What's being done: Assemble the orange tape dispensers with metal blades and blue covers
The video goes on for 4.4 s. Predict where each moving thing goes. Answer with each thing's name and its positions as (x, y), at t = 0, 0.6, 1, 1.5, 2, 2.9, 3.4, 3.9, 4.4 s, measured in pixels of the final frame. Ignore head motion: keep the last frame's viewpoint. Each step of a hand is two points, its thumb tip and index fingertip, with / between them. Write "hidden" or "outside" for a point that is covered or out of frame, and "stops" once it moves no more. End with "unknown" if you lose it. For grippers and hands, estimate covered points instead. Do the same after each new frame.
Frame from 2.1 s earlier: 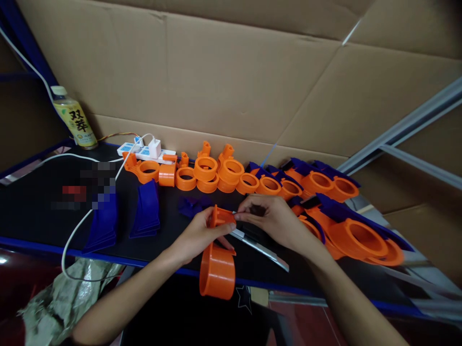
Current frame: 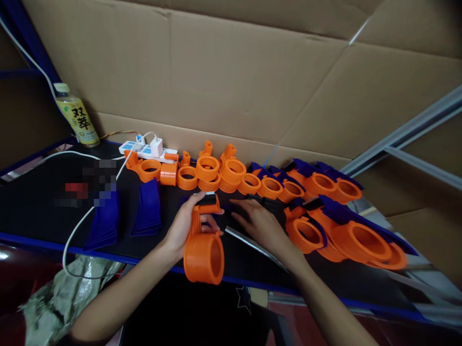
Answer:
orange tape dispenser: (204, 246) (210, 247) (209, 252) (206, 271) (223, 262) (188, 254) (198, 270) (210, 212) (220, 215)
serrated metal blade: (209, 193) (212, 195) (212, 197) (219, 203) (224, 194) (206, 192) (233, 221) hidden hidden
black roller: (207, 200) (213, 201) (212, 203) (218, 210) (225, 203) hidden hidden hidden hidden
small blue end cap: hidden (233, 213) (228, 207) (229, 222) (239, 213) hidden hidden (166, 181) (185, 189)
blue plastic cover: (148, 207) (148, 207) (148, 207) (148, 207) (148, 207) (148, 207) (149, 206) (212, 162) (218, 187)
left hand: (206, 191)/(216, 199) (217, 204)/(218, 204) (218, 204)/(219, 206) (229, 220)/(227, 215) (219, 214)/(232, 200) (190, 199)/(217, 204) (219, 229)/(235, 229) (169, 173)/(192, 164) (192, 185)/(191, 181)
right hand: (236, 212)/(231, 201) (240, 216)/(225, 209) (226, 216)/(225, 198) (233, 232)/(229, 212) (259, 213)/(245, 199) (216, 165)/(224, 199) (153, 192)/(168, 198) (217, 163)/(213, 157) (221, 198)/(218, 178)

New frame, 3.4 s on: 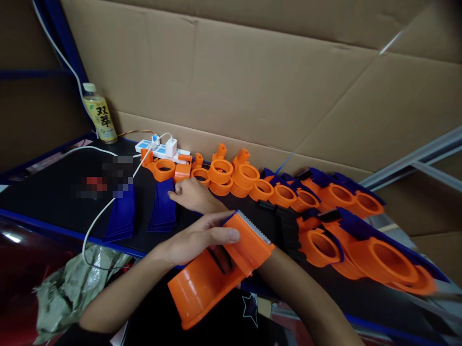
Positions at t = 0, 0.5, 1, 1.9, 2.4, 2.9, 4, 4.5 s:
orange tape dispenser: (217, 272) (230, 217) (242, 220) (242, 236) (245, 245) (241, 247) (304, 182) (306, 188)
serrated metal blade: (253, 227) hidden hidden (221, 228) (227, 236) (224, 240) hidden hidden
small blue end cap: hidden (187, 182) (204, 191) (229, 257) (231, 266) (227, 270) hidden hidden
blue plastic cover: (164, 205) (234, 167) (240, 192) (263, 248) (258, 252) (258, 254) (298, 160) hidden
left hand: (240, 234)/(253, 235) (191, 175)/(212, 167) (212, 188)/(210, 184) (264, 279)/(236, 208) (250, 301)/(250, 216) (244, 302)/(248, 219) (231, 204)/(231, 192) (249, 224)/(257, 223)
right hand: (168, 191)/(182, 198) (237, 168)/(233, 162) (240, 203)/(237, 183) (257, 225)/(261, 220) (258, 235)/(263, 231) (257, 240)/(260, 231) (300, 190)/(310, 162) (298, 184)/(308, 175)

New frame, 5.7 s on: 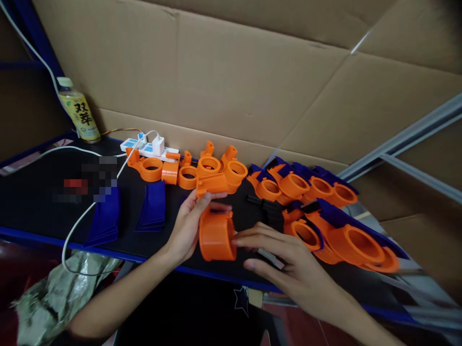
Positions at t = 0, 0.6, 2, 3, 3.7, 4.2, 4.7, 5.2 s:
orange tape dispenser: (216, 226) (215, 233) (227, 240) (199, 234) (212, 252) (211, 261) (207, 264) (212, 272)
serrated metal blade: hidden (237, 231) (220, 195) hidden (215, 193) (219, 196) (221, 203) (220, 204)
black roller: hidden hidden (251, 195) (192, 185) (216, 199) (219, 204) (226, 211) (220, 211)
small blue end cap: hidden hidden hidden (215, 212) (232, 206) (245, 213) (233, 219) (232, 222)
left hand: (210, 190)/(217, 189) (217, 191)/(216, 199) (223, 202)/(218, 201) (188, 176)/(203, 186) (212, 191)/(223, 200) (213, 191)/(228, 212) (226, 204)/(222, 210) (227, 218)/(221, 217)
right hand: (248, 251)/(238, 242) (240, 233)/(236, 234) (250, 202)/(252, 193) (223, 218)/(215, 214) (234, 217)/(234, 196) (237, 223)/(239, 199) (231, 230)/(234, 210) (234, 229)/(236, 209)

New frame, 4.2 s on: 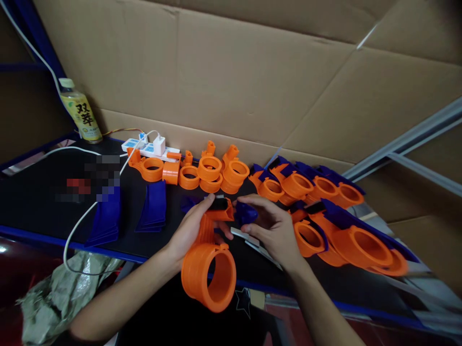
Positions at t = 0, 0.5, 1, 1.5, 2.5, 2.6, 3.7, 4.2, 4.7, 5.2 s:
orange tape dispenser: (209, 263) (205, 267) (209, 274) (214, 282) (219, 248) (203, 254) (233, 236) (232, 238) (237, 238) (234, 242)
serrated metal blade: (219, 196) (221, 203) (220, 204) (223, 208) (211, 190) (210, 187) hidden hidden hidden (219, 235)
black roller: (219, 204) (226, 211) (220, 211) (223, 217) hidden hidden hidden hidden hidden hidden
small blue end cap: (245, 213) (233, 220) (232, 222) (235, 232) hidden hidden (202, 201) (201, 199) (205, 204) (225, 264)
blue plastic cover: (154, 207) (154, 207) (154, 207) (154, 207) (154, 207) (154, 207) (242, 206) (238, 211) (240, 215) (255, 256)
left hand: (213, 191)/(228, 212) (226, 204)/(222, 210) (227, 218)/(221, 218) (232, 224)/(227, 209) (203, 190)/(223, 192) (199, 198)/(218, 200) (212, 199)/(205, 183) (211, 196)/(207, 187) (216, 202)/(207, 189) (254, 299)/(237, 216)
right hand: (237, 224)/(239, 199) (232, 231)/(235, 211) (234, 229)/(236, 210) (243, 234)/(239, 217) (248, 219)/(232, 238) (261, 195)/(232, 223) (241, 214)/(251, 208) (248, 231)/(231, 210) (248, 234)/(236, 210) (254, 233)/(252, 226)

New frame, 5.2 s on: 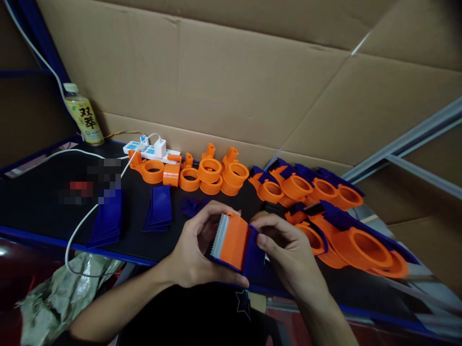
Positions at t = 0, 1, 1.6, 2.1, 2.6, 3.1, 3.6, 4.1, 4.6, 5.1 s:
orange tape dispenser: (233, 242) (234, 241) (285, 180) (271, 181) (270, 181) (253, 184) (249, 189) (251, 189) stops
orange tape dispenser: (235, 172) (235, 172) (235, 172) (235, 172) (235, 172) (235, 172) (235, 172) (247, 168) (203, 232) (210, 243)
serrated metal blade: (219, 235) (200, 204) hidden hidden hidden hidden hidden hidden hidden hidden
small blue end cap: (224, 264) (210, 220) hidden hidden hidden hidden hidden hidden hidden hidden
blue plastic cover: (253, 256) (236, 218) (281, 156) (264, 163) (264, 163) (252, 168) (252, 170) (252, 172) stops
left hand: (252, 298)/(236, 217) (233, 221)/(210, 195) (225, 208)/(226, 195) (239, 223)/(245, 218) (241, 229)/(246, 225) (240, 228)/(248, 226) (245, 233)/(251, 229) (211, 196)/(216, 190) (204, 188)/(205, 199) (219, 198)/(219, 200)
right hand: (253, 233)/(251, 227) (231, 261)/(247, 218) (279, 184)/(297, 159) (269, 181)/(277, 170) (269, 181)/(279, 164) (246, 182)/(257, 170) (246, 180)/(252, 168) (244, 193)/(245, 191) (243, 239)/(237, 228) (241, 233)/(239, 236)

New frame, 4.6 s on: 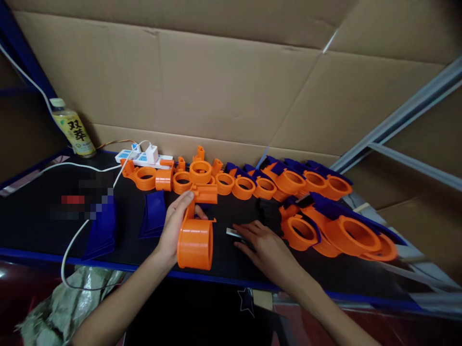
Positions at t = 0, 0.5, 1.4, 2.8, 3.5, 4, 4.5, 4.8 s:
orange tape dispenser: (196, 234) (203, 244) (223, 260) (226, 263) (205, 249) (197, 245) (189, 242) (204, 243)
serrated metal blade: (233, 232) (228, 231) (229, 205) (225, 207) (203, 193) (189, 187) (187, 186) (196, 191)
black roller: hidden hidden hidden (228, 213) (204, 199) (192, 192) (188, 193) (197, 197)
left hand: (194, 191)/(197, 201) (210, 199)/(211, 201) (221, 211)/(221, 208) (226, 217)/(224, 210) (206, 200)/(205, 195) (190, 191)/(196, 194) (182, 185)/(193, 195) (204, 197)/(200, 193)
right hand: (239, 237)/(233, 227) (236, 232)/(234, 235) (249, 208)/(238, 197) (235, 219)/(229, 213) (233, 226)/(213, 218) (235, 206)/(219, 200) (212, 204)/(206, 200) (218, 199)/(215, 184)

